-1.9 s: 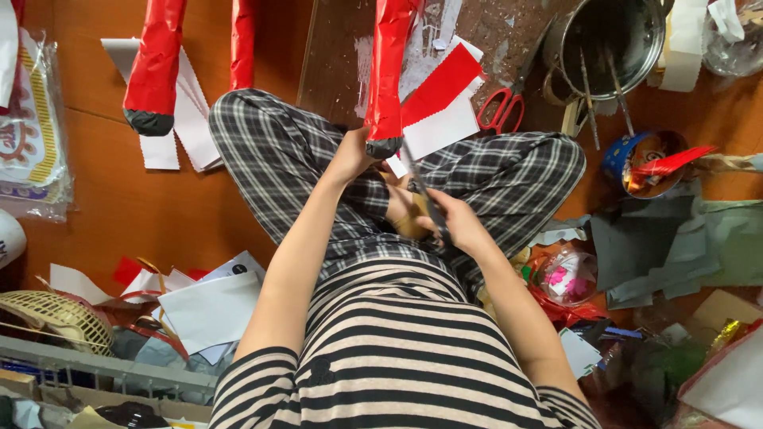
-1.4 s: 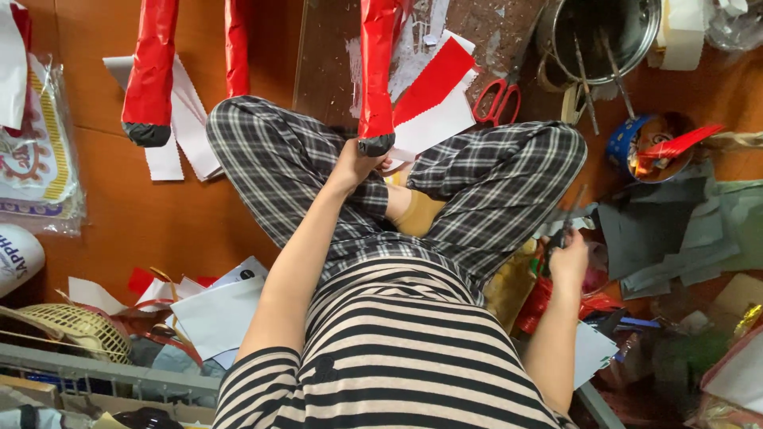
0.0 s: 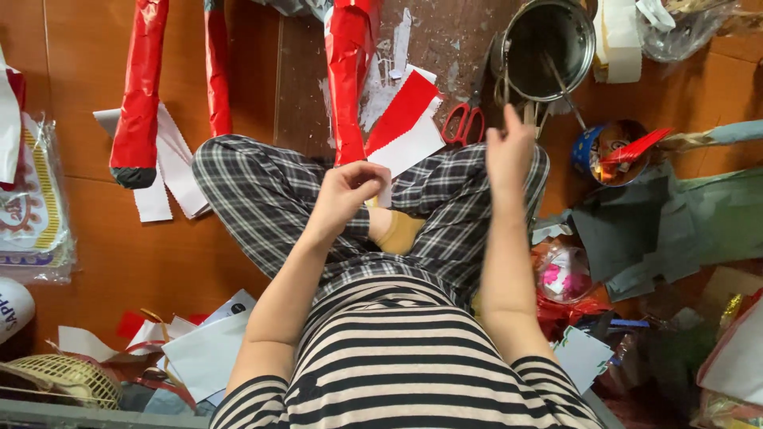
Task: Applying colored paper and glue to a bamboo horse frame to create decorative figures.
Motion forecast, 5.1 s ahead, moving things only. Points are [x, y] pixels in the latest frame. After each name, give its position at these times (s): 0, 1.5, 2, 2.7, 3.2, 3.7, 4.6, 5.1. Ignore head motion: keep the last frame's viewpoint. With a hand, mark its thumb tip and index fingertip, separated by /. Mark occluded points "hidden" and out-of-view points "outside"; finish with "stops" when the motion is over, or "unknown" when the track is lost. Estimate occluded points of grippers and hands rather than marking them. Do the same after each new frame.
thin glue applicator stick: [507, 83] [385, 183] [384, 181] [385, 179] [386, 161] [386, 193] [515, 77] [515, 77]
small red paper strip with white back: [383, 191] [329, 148] [351, 155] [354, 155] [354, 158] [337, 152] [345, 186] [365, 207]
left hand: [378, 184]/[385, 174] [320, 149]/[324, 139] [352, 167]/[348, 146] [350, 164]/[343, 142] [348, 165]/[343, 144] [332, 158]/[326, 140] [334, 191]/[332, 176] [347, 218]/[345, 204]
right hand: [500, 129]/[513, 103] [421, 208]/[413, 196] [412, 203]/[406, 193] [418, 200]/[414, 186] [418, 193]/[414, 180] [422, 213]/[416, 200] [403, 182]/[402, 180] [393, 208]/[390, 211]

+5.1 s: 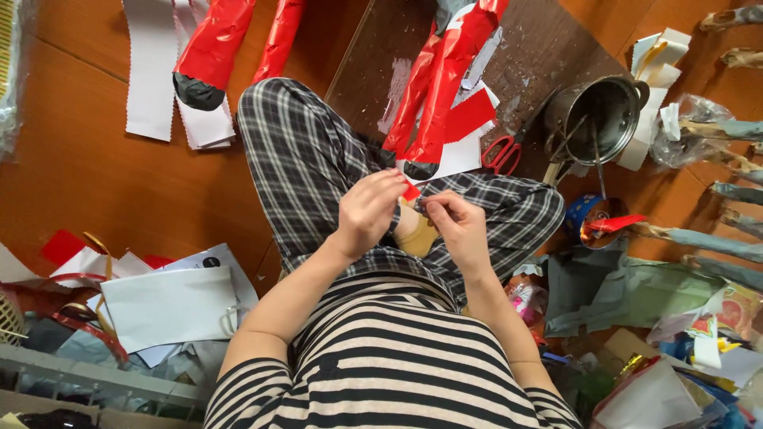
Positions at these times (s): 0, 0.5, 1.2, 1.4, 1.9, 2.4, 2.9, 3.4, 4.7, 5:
red paper-covered bamboo horse: [463, 42] [463, 42] [463, 42] [463, 42] [463, 42] [463, 42] [468, 42] [478, 40] [475, 41] [483, 33]
small red paper strip with white back: [410, 192] [413, 162] [427, 162] [425, 163] [427, 163] [428, 160] [427, 162] [433, 156] [421, 156] [426, 150]
left hand: [392, 196]/[402, 182] [393, 181]/[398, 167] [416, 189]/[413, 157] [414, 184]/[414, 158] [414, 181]/[419, 159] [411, 161]/[429, 163] [405, 157]/[426, 161] [411, 155]/[428, 159] [390, 154]/[414, 163] [382, 151]/[407, 151]
right hand: [431, 203]/[425, 204] [436, 169]/[435, 173] [437, 162]/[441, 167] [438, 163]/[443, 169] [438, 165]/[442, 169] [438, 162]/[441, 167] [442, 163]/[455, 154] [429, 161]/[462, 131] [449, 153]/[466, 127] [432, 156]/[464, 129]

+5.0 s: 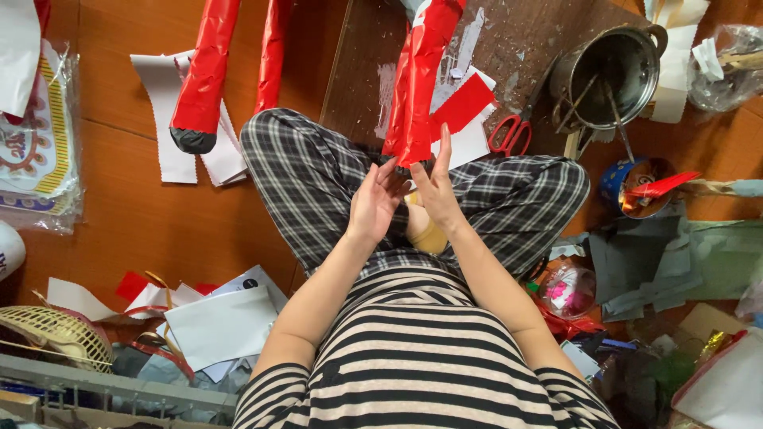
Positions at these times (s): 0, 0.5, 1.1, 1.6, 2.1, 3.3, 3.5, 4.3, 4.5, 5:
red paper-covered bamboo horse: [429, 33] [430, 19] outside outside outside outside outside outside outside outside
left hand: [372, 166]/[397, 160] [380, 162]/[395, 165] [256, 118]/[255, 97] [344, 122]/[333, 93] [453, 150]/[445, 97] [371, 51]/[376, 40] [376, 55]/[381, 44] [252, 77]/[267, 63] [300, 79]/[311, 65] [381, 48]/[388, 39]
right hand: [414, 161]/[444, 126] [419, 160]/[446, 126] [442, 143]/[415, 127] [459, 124]/[434, 113] [416, 125]/[411, 113] [417, 109]/[420, 90] [408, 103]/[409, 81] [417, 99]/[431, 82] [413, 104]/[436, 77] [417, 101]/[438, 75]

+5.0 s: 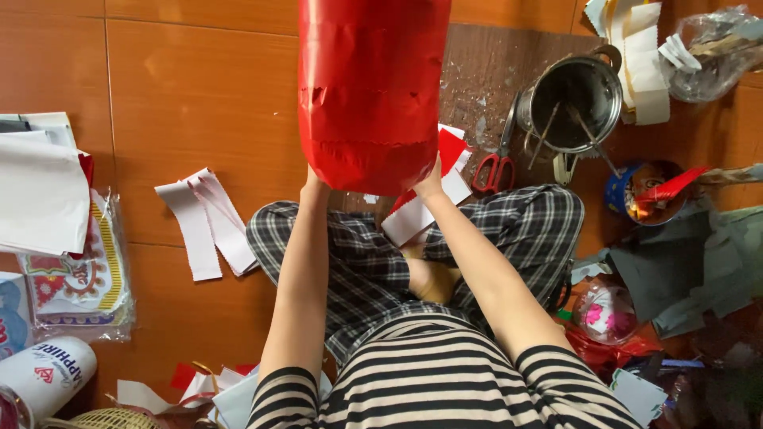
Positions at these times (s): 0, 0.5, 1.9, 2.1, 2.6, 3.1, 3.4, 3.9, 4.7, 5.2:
red paper-covered bamboo horse: [372, 72] [448, 32] [417, 53] [428, 49] [387, 38] [377, 17] outside outside [381, 20] [394, 34]
left hand: [349, 133]/[355, 123] [358, 136]/[362, 134] outside outside [348, 69]/[345, 59] [378, 93]/[373, 83] [358, 127]/[353, 117] [358, 131]/[339, 101] [353, 127]/[344, 110] [352, 128]/[345, 112]
right hand: [398, 160]/[409, 134] [418, 162]/[428, 145] [443, 155]/[430, 146] [429, 172]/[437, 148] [418, 168]/[429, 146] [424, 160]/[429, 138] [419, 112]/[436, 89] [431, 141]/[435, 138] [409, 150]/[417, 120] [423, 149]/[440, 120]

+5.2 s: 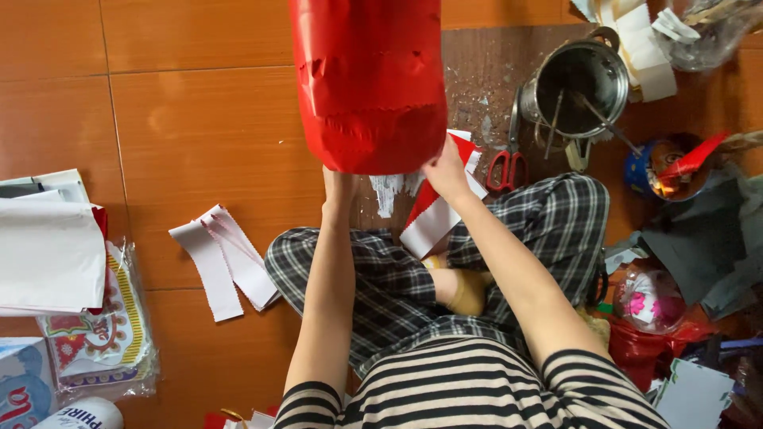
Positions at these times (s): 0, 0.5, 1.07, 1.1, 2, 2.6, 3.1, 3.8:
red paper-covered bamboo horse: [370, 60] [372, 84] stops
thin glue applicator stick: [553, 124] [553, 124] [553, 124] [553, 124] [531, 137] [447, 181] [437, 235] [457, 185]
long red paper strip with white back: [433, 224] [449, 218] [437, 192] [438, 191] [431, 190] [426, 183] [427, 176] [428, 172]
left hand: [351, 149]/[342, 136] [423, 228]/[404, 218] [416, 216]/[409, 214] [417, 216]/[410, 213] [416, 217]/[413, 206] [417, 214]/[417, 202] [417, 204]/[423, 203] [413, 201]/[421, 197]
right hand: [417, 160]/[429, 131] [463, 205]/[466, 210] [462, 218]/[462, 216] [466, 214]/[467, 213] [523, 175]/[523, 158] [470, 216]/[465, 195] [461, 276]/[456, 256] [471, 222]/[469, 202]

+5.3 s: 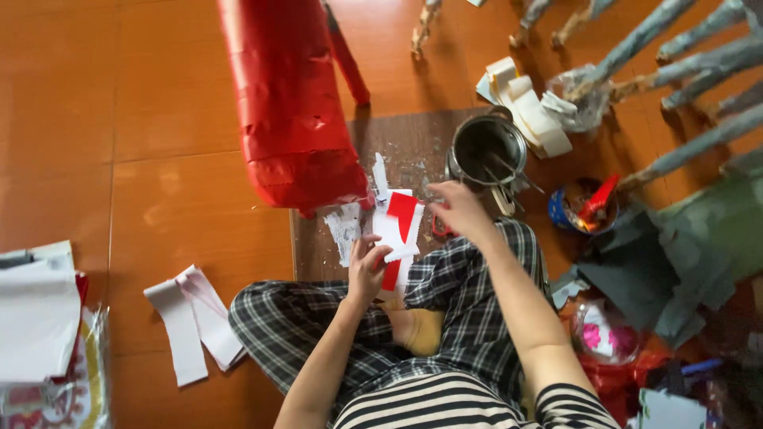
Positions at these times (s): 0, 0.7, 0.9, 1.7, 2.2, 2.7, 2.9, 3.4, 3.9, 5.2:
red paper-covered bamboo horse: [290, 89] [294, 118] [276, 138] [278, 308] [278, 308] [278, 308] [278, 308] [296, 267] [280, 283] [264, 284]
long red paper strip with white back: [393, 244] [356, 329] [364, 331] [388, 336] [354, 248] [333, 143] [339, 143] [335, 144] [330, 153] [323, 135]
left hand: [381, 262]/[387, 251] [345, 344]/[341, 335] [356, 346]/[352, 337] [373, 341]/[371, 325] [257, 273]/[268, 253] [241, 116]/[263, 105] [258, 104]/[272, 93] [262, 100]/[264, 96] [251, 92]/[285, 70] [243, 115]/[239, 82]
right hand: [430, 205]/[429, 184] [344, 203]/[340, 194] [347, 217]/[341, 209] [405, 249]/[393, 244] [423, 219]/[421, 214] [396, 118]/[394, 122] [390, 115]/[391, 123] [389, 121]/[389, 130] [391, 148]/[379, 92] [387, 123]/[371, 93]

